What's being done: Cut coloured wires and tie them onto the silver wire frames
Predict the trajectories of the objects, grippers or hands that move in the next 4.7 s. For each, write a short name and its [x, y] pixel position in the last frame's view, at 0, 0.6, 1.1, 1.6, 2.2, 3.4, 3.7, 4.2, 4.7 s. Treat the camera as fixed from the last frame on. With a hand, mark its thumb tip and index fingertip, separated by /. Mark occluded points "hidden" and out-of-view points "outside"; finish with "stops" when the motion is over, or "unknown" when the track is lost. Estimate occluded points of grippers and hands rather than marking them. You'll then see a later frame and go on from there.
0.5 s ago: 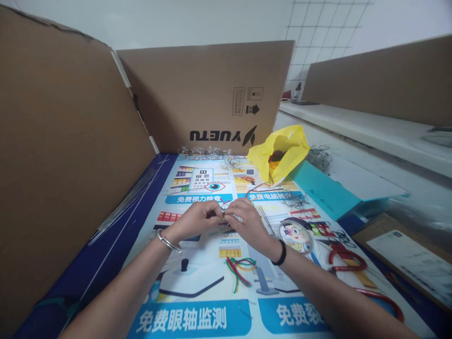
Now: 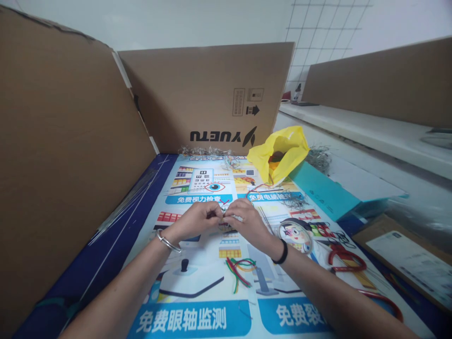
right hand: [224, 216]/[224, 221] [226, 217]/[225, 220] [227, 216]/[226, 221] [227, 216]/[226, 221] [227, 218]/[226, 221] [229, 218]/[227, 222] [228, 218]/[225, 221] [229, 218]/[227, 221] [235, 218]/[231, 222]

